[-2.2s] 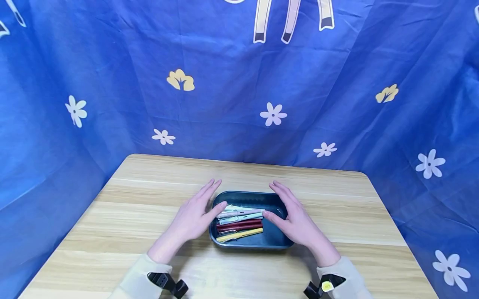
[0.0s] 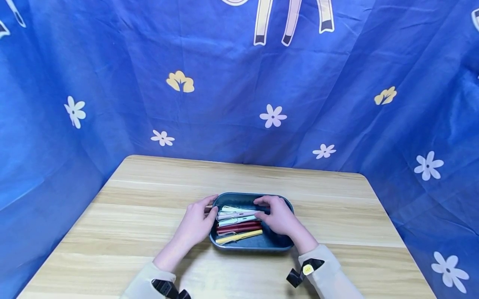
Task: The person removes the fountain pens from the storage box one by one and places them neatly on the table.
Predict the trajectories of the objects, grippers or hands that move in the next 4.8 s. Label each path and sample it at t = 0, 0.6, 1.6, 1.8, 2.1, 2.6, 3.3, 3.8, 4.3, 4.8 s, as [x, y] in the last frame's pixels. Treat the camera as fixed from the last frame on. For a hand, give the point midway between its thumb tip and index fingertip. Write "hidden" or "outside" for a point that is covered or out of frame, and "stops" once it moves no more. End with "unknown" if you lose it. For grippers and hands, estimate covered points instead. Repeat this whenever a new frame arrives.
pale pink fountain pen: [239, 214] [239, 214] [239, 214] [239, 214] [240, 213] [240, 211] [240, 210] [243, 208] [250, 207] [266, 207]
right hand: [242, 209] [239, 212] [239, 212] [239, 211] [239, 211] [239, 208] [240, 207] [244, 206] [254, 204] [273, 204]

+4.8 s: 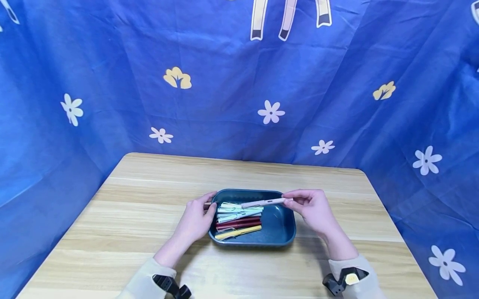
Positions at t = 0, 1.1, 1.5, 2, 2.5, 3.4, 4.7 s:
pale pink fountain pen: [264, 203] [316, 200] [324, 206] [321, 209] stops
right hand: [271, 200] [323, 202] [327, 207] [323, 210] [319, 210] [315, 211] [302, 190]

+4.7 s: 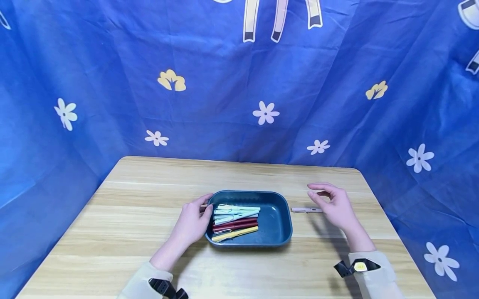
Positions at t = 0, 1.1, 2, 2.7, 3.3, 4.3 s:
right hand: [297, 190] [262, 194] [243, 201] [237, 205] [235, 208] [233, 211]

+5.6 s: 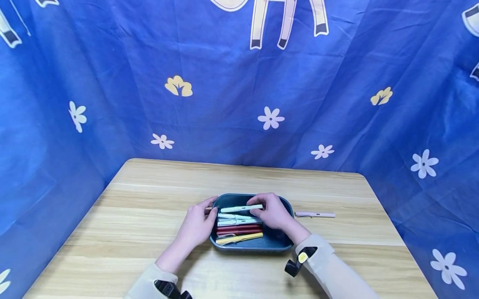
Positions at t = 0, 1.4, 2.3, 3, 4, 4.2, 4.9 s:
pale green fountain pen: [242, 208] [249, 205] [274, 207] [308, 213] [324, 222] [324, 223] [325, 226]
right hand: [236, 208] [243, 206] [269, 206] [304, 212] [320, 222] stops

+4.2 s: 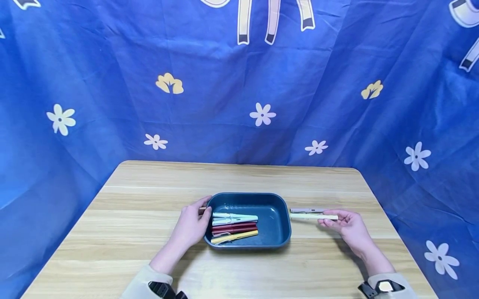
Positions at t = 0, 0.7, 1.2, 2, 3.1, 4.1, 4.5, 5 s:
right hand: [312, 219] [313, 221] [314, 221] [313, 220] [293, 207] [253, 204] [243, 207] [235, 212]

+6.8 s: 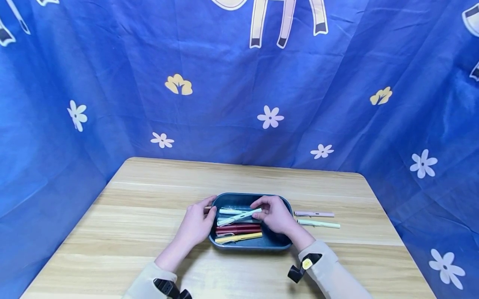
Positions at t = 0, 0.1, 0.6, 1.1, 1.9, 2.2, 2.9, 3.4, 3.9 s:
pale blue fountain pen: [240, 217] [240, 217] [240, 217] [242, 215] [265, 210] [276, 207] [302, 211] [319, 219] [324, 226]
right hand: [239, 213] [239, 214] [239, 215] [240, 214] [265, 209] [277, 208] [305, 213] [320, 223] [326, 229]

